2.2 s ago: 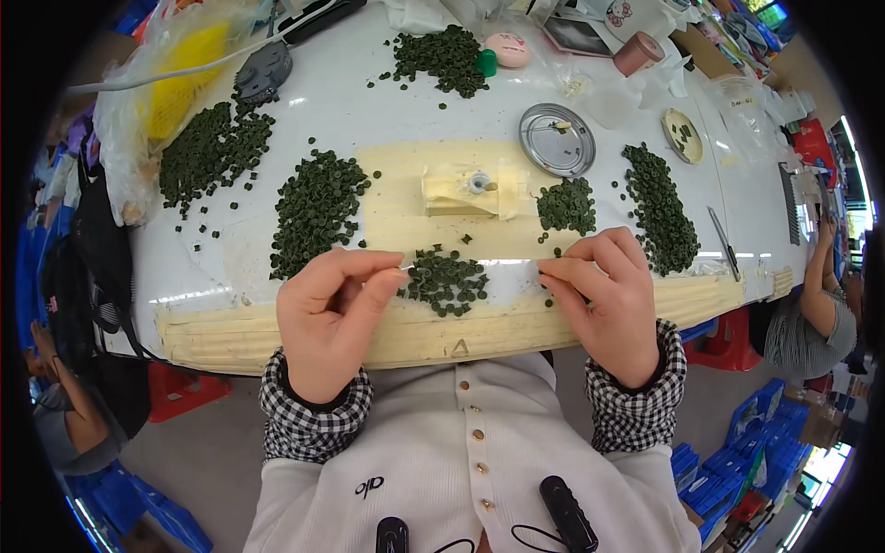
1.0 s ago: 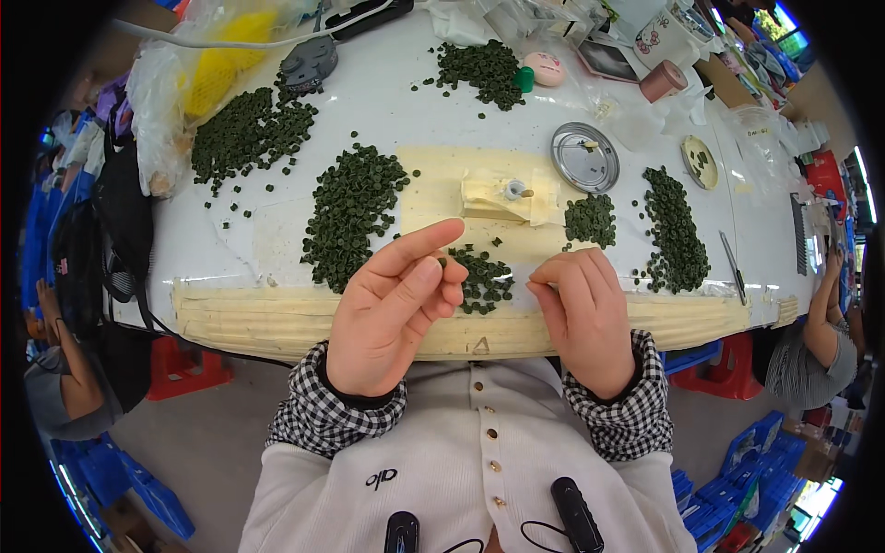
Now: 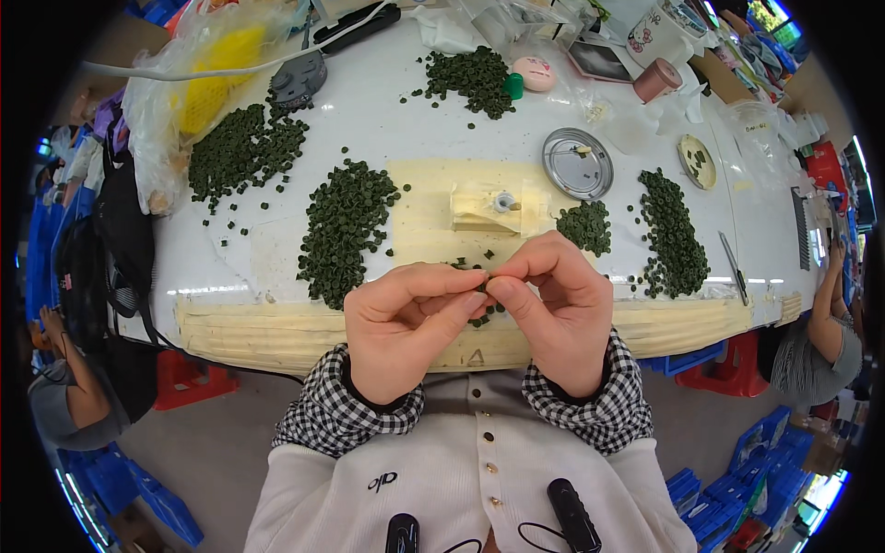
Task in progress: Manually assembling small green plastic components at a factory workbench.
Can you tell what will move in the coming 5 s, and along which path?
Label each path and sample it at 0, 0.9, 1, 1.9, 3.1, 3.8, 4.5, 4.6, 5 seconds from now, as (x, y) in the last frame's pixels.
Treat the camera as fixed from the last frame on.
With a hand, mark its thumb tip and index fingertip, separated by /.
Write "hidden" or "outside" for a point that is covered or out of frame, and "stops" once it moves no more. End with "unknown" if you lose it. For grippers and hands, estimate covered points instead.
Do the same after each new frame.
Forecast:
thin glue applicator needle: (513, 206) (513, 206) (513, 206) (513, 206) (518, 203) (505, 267) (513, 197) (499, 200) (497, 204)
small green plastic wheel: (483, 285) (475, 279) (476, 280) (476, 280) (472, 271) (476, 279) (477, 280) (474, 279) (451, 284)
left hand: (468, 307)/(476, 277) (462, 302)/(466, 276) (462, 295)/(464, 272) (461, 292)/(468, 273) (454, 286)/(455, 268) (460, 296)/(462, 278) (458, 296)/(460, 278) (457, 293)/(459, 275) (443, 303)/(444, 281)
right hand: (491, 288)/(497, 277) (492, 303)/(483, 275) (493, 306)/(482, 276) (493, 311)/(481, 280) (536, 208)/(543, 188) (513, 264)/(524, 246) (522, 192)/(538, 184) (513, 200)/(527, 185) (571, 269)/(578, 248)

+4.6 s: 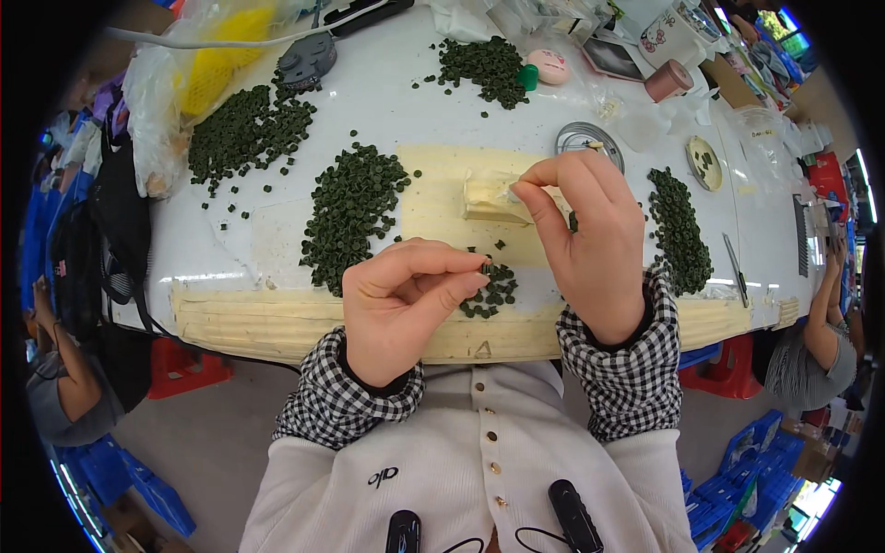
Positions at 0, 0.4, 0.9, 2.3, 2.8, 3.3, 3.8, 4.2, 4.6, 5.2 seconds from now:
small green plastic wheel: (487, 268) (462, 273) (484, 298) hidden hidden hidden hidden hidden hidden hidden
handful of green plastic wheels: (489, 286) (489, 286) (489, 286) (489, 286) (498, 297) (480, 271) hidden hidden hidden (470, 265)
left hand: (468, 282)/(471, 264) (453, 292)/(455, 269) (467, 315)/(473, 293) (454, 301)/(436, 250) (521, 300)/(519, 239) (500, 281)/(498, 262) (505, 284)/(493, 269) (508, 290)/(492, 284) (508, 286)/(494, 285) (500, 230)/(478, 232)
right hand: (529, 190)/(544, 175) (586, 262)/(595, 241) (508, 340)/(497, 297) (562, 295)/(569, 289) (565, 309)/(572, 302) (571, 312)/(578, 305) (561, 311)/(567, 304) (559, 312)/(565, 305) (562, 314)/(568, 307) (569, 312)/(575, 305)

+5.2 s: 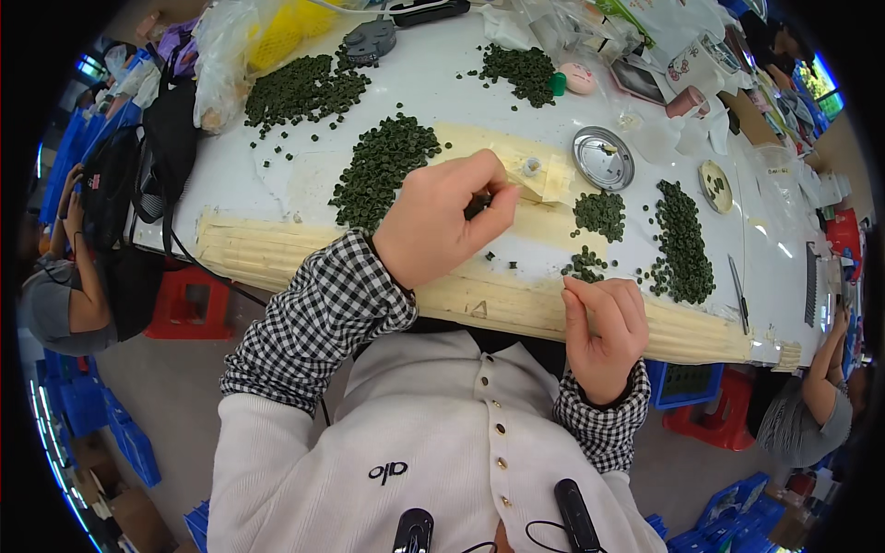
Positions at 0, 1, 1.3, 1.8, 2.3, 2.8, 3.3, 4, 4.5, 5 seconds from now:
large pile of green plastic wheels: (304, 90) (304, 90) (304, 90) (304, 90) (308, 73) (271, 79) stops
left hand: (510, 197)/(491, 197) (280, 64)/(279, 100) (226, 67)/(267, 77) (332, 164)/(269, 99) (335, 88)/(294, 49) (391, 115)/(405, 103) (354, 104)/(363, 94) (365, 96)/(382, 81) (396, 270)/(400, 216) (442, 270)/(441, 215)
right hand: (566, 292)/(572, 283) (554, 281)/(558, 270) (554, 282)/(559, 272) (555, 283)/(559, 271) (557, 283)/(561, 274) (565, 286)/(570, 277) (562, 285)/(567, 276) (562, 287)/(567, 277) (509, 266)/(529, 220) (481, 275)/(485, 227)

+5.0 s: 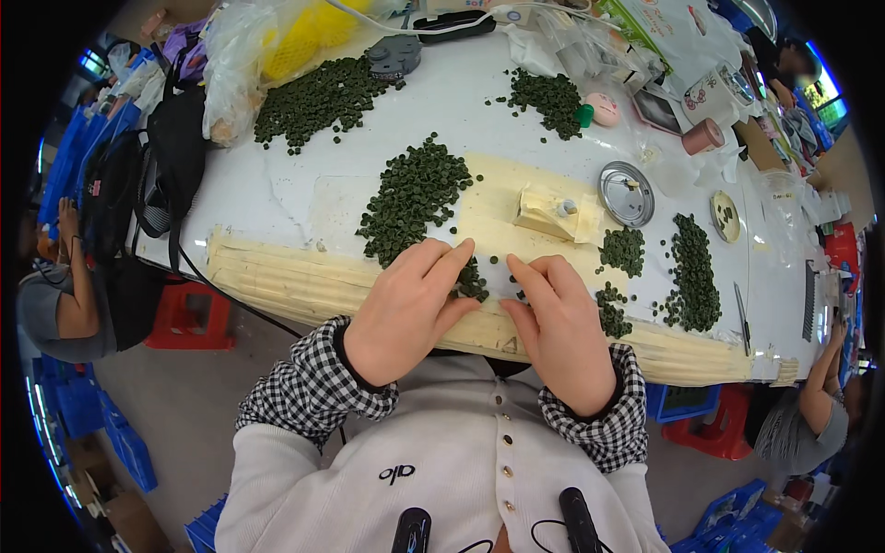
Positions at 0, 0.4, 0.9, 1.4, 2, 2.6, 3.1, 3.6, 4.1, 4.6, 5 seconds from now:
gray toy tank turret: (394, 55) (394, 55) (394, 55) (394, 55) (394, 55) (394, 55) (394, 55) (395, 26) (230, 256) (489, 309) (604, 15)
small bunch of green plastic wheels: (472, 281) (483, 288) (496, 271) (493, 264) (470, 225) hidden hidden hidden hidden hidden hidden
left hand: (472, 304)/(473, 249) (471, 305)/(476, 268) (481, 285)/(480, 257) (480, 287)/(491, 240) (451, 248)/(462, 200) (330, 113)/(324, 92) (424, 66)/(392, 30) (412, 41)/(381, 2) (244, 297)/(225, 217) (445, 385)/(510, 265) (410, 342)/(424, 188)
right hand: (509, 308)/(515, 262) (499, 313)/(498, 261) (503, 293)/(500, 259) (503, 277)/(499, 251) (480, 233)/(469, 205) (332, 101)/(328, 99) (588, 168)/(552, 115) (680, 407)/(689, 362) (642, 406)/(654, 356) (620, 306)/(625, 277) (674, 50)/(674, 49)

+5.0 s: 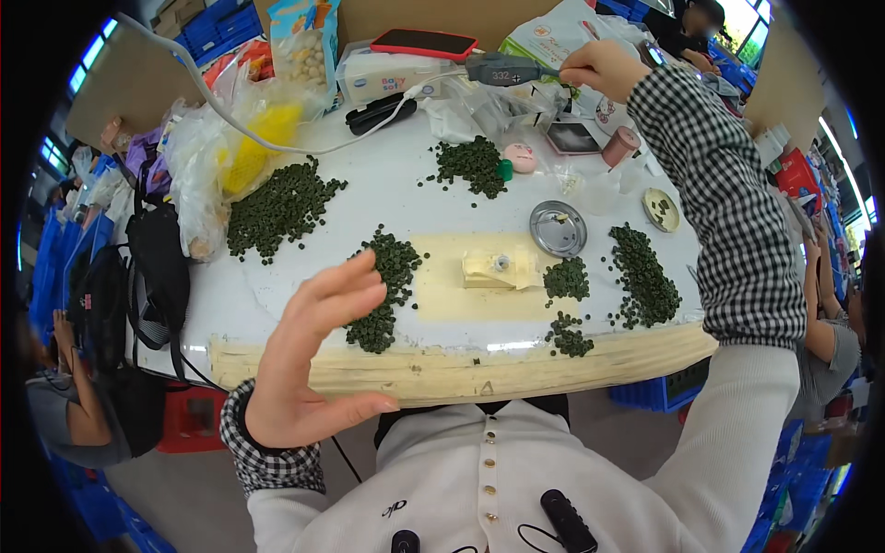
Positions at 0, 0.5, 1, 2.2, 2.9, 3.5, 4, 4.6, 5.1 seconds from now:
gray toy tank turret: (502, 69) (520, 93) (512, 105) stops
small green plastic wheel: hidden hidden hidden (427, 324) (457, 324) (485, 325) stops
left hand: (395, 404)/(377, 289) (409, 380)/(419, 314) (408, 330)/(399, 243) (422, 335)/(420, 322) (460, 339)/(474, 327) (475, 337)/(481, 316) (474, 336)/(479, 318) (478, 345)/(480, 323) (475, 340)/(468, 306)
right hand: (571, 77)/(572, 75) (582, 85)/(579, 78) (530, 374)/(512, 360) (563, 333)/(567, 324) (540, 340)/(543, 331) (510, 336)/(505, 318) (508, 331)/(506, 320) (499, 332)/(501, 319) (496, 335)/(497, 319)

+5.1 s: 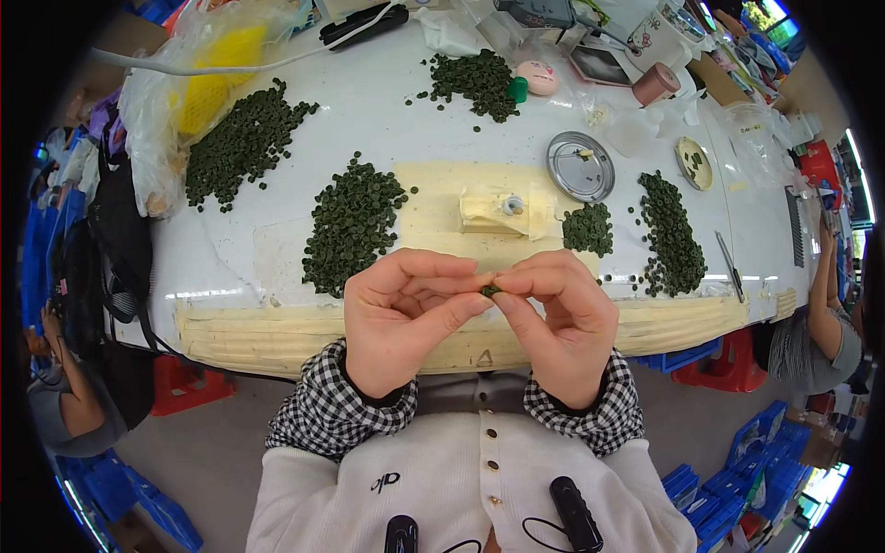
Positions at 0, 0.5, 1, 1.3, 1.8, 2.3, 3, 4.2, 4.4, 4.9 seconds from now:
thin glue applicator needle: (507, 209) (507, 209) (507, 209) (507, 209) (507, 209) (507, 209) (507, 209) (504, 269) (503, 269) (529, 198)
left hand: (473, 305)/(464, 261) (470, 298)/(464, 260) (469, 301)/(471, 257) (470, 301)/(475, 275) (471, 299)/(484, 280) (474, 302)/(482, 280) (470, 299)/(482, 277) (470, 288)/(473, 270) stops
right hand: (500, 299)/(502, 280) (502, 302)/(497, 279) (503, 313)/(493, 288) (505, 315)/(495, 290) (507, 314)/(496, 289) (510, 310)/(499, 284) (510, 313)/(500, 284) (518, 255)/(525, 249) (515, 257)/(523, 250) (533, 199)/(553, 190)

